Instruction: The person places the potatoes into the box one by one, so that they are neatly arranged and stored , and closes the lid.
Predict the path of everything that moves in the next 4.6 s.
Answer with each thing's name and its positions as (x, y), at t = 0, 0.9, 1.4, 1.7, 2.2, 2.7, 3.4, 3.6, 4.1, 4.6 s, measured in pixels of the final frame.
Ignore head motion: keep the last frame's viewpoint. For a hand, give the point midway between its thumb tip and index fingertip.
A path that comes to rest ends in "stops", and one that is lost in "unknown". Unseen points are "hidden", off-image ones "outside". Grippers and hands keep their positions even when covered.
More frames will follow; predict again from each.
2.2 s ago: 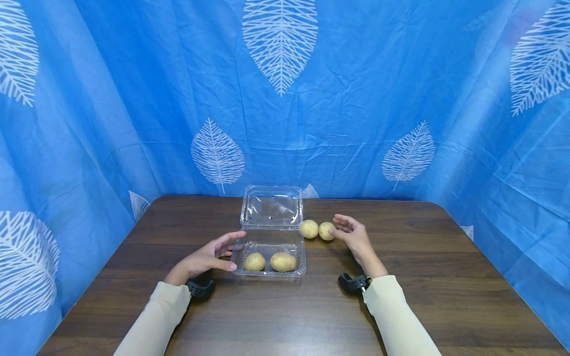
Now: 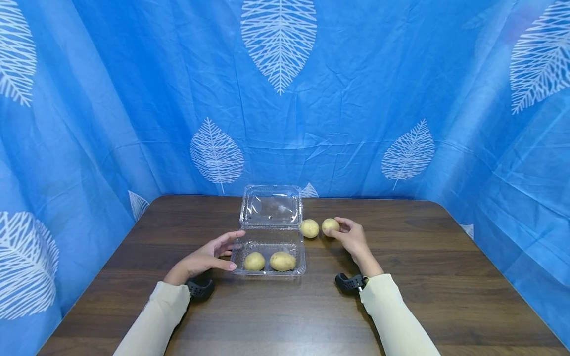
small yellow potato: (330, 227) (325, 222) (320, 221) (316, 222) (310, 224) (305, 225) (296, 232) (293, 234) (291, 235) (286, 236)
right hand: (333, 226) (328, 221) (323, 220) (319, 221) (313, 224) (307, 225) (297, 232) (295, 233) (292, 234) (287, 236)

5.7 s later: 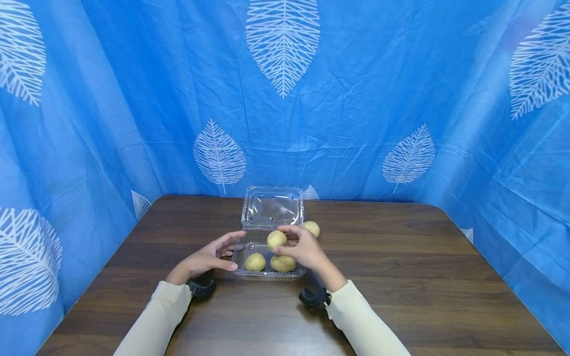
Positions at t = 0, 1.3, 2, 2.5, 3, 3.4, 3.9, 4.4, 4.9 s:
small yellow potato: (277, 240) (267, 243) (263, 243) (263, 243) (263, 244) (261, 244) (256, 246) stops
right hand: (279, 241) (268, 242) (263, 243) stops

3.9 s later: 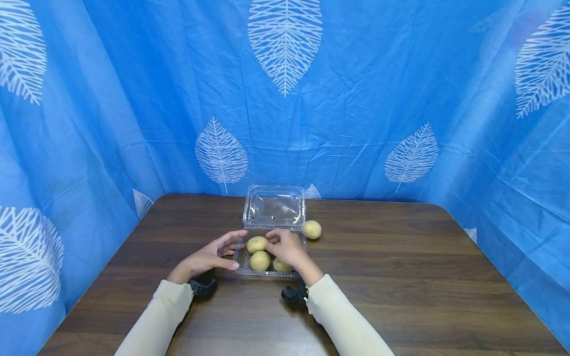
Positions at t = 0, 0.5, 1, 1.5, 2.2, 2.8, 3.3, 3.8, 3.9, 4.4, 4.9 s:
right hand: (266, 243) (266, 244) (265, 244) (269, 241) (277, 235) (289, 230) (301, 223) (312, 221) (313, 221) (317, 224) (318, 228)

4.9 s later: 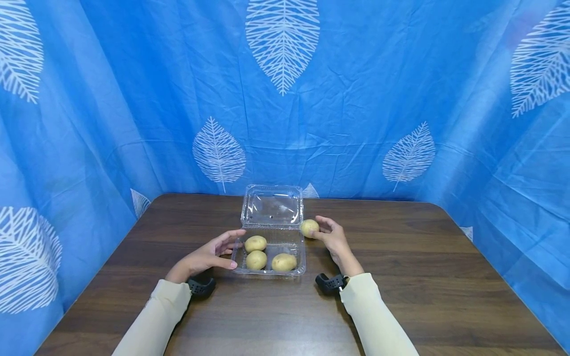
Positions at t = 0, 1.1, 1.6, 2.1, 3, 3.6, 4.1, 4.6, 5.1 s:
small yellow potato: (310, 228) (311, 229) (315, 227) (317, 223) (308, 224) (302, 228) (297, 230) (294, 231) (290, 232)
right hand: (316, 227) (316, 229) (321, 227) (323, 223) (314, 225) (308, 228) (304, 230) (300, 231) (296, 231)

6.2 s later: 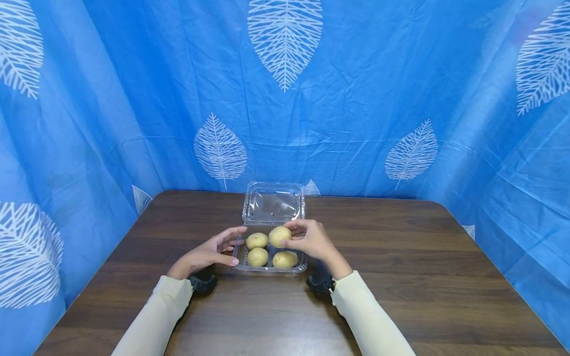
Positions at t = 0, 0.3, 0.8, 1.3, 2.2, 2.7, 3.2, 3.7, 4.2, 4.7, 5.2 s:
right hand: (284, 237) (284, 238) (283, 239) (283, 238) (284, 238) (286, 239) (287, 238) (290, 232) (296, 225) (304, 221) (307, 223)

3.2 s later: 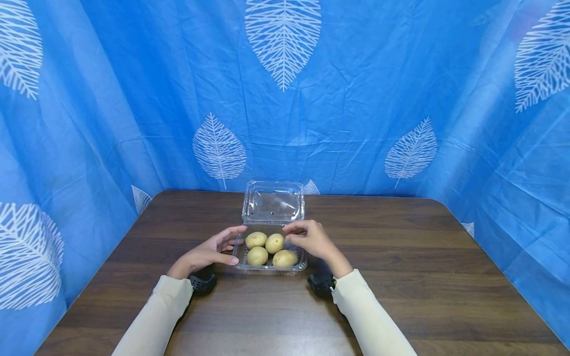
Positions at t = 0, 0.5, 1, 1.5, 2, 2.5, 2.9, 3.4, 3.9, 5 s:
right hand: (286, 237) (290, 231) (295, 224) (304, 220) (306, 222) (304, 224) (304, 225) (304, 226) stops

